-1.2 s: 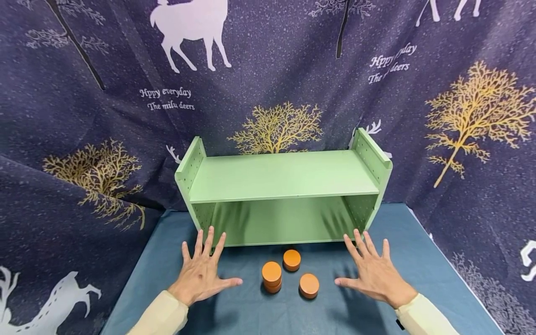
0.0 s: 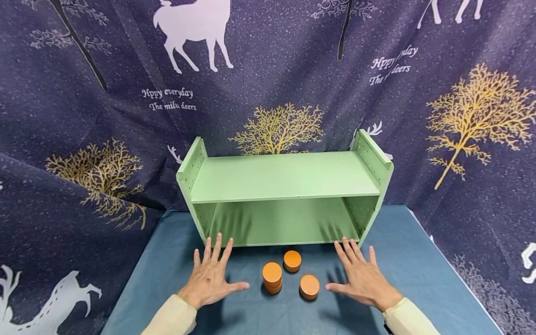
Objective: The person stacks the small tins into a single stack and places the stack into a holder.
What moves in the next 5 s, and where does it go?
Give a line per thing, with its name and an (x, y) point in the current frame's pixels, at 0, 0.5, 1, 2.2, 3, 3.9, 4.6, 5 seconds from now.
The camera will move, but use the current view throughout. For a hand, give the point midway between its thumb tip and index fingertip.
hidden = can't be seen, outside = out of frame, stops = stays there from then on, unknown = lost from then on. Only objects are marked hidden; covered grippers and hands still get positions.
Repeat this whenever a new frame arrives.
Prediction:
right hand: (330, 264) (328, 267) (326, 271) (319, 275) (315, 280) (310, 285) stops

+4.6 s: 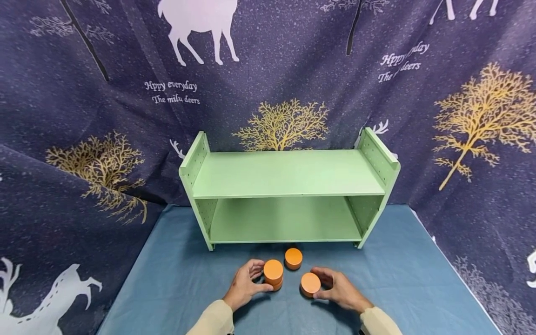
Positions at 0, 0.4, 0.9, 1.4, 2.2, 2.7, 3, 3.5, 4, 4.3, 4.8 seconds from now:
small round orange tin: (310, 285) (310, 285) (310, 285) (309, 282) (309, 275) (308, 271) (306, 269) (303, 267) (299, 266) (297, 266) (294, 265)
right hand: (310, 283) (311, 284) (311, 285) (311, 283) (310, 276) (309, 271) (307, 268) (303, 267) (299, 266) (298, 266) (295, 265)

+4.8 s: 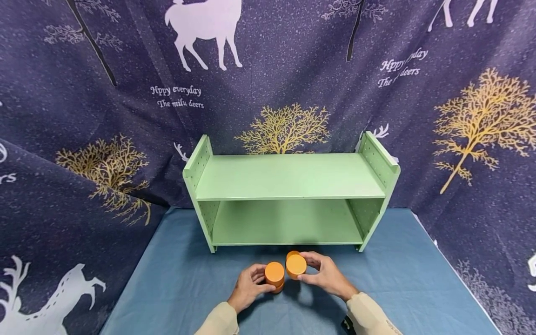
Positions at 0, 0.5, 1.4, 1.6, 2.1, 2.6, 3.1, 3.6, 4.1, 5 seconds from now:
small round orange tin: (296, 267) (294, 266) (287, 266) (286, 266) (284, 267) (281, 267) (278, 267) stops
right hand: (296, 267) (294, 266) (287, 266) (286, 266) (284, 266) (282, 267) (278, 266) stops

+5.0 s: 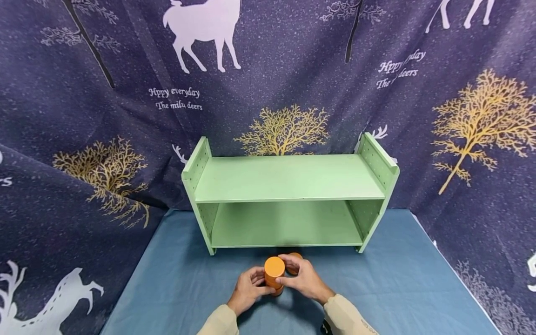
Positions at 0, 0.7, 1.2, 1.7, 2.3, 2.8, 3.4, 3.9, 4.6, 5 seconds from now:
right hand: (275, 268) (281, 269) (285, 268) (288, 266) (290, 263) (293, 262) stops

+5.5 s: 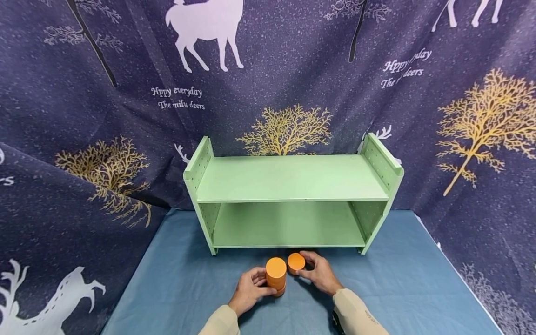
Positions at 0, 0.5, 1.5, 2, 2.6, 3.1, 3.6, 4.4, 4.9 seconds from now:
small round orange tin: (296, 263) (297, 262) (297, 259) (296, 257) (295, 255) stops
right hand: (297, 264) (298, 262) (298, 258) (297, 257) (296, 254) stops

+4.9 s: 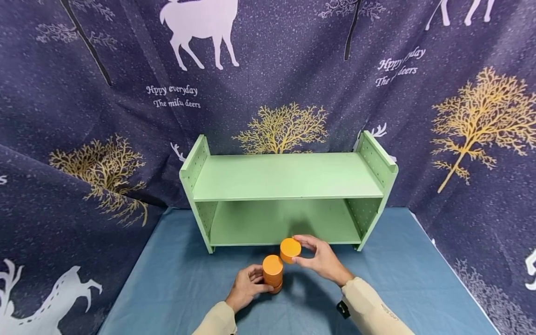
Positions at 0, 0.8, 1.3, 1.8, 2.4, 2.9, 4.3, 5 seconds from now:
small round orange tin: (291, 250) (287, 254) (284, 255) (280, 257) (276, 258) stops
right hand: (292, 249) (289, 253) (285, 254) (281, 256) (277, 257) (275, 257) (276, 259) (279, 271)

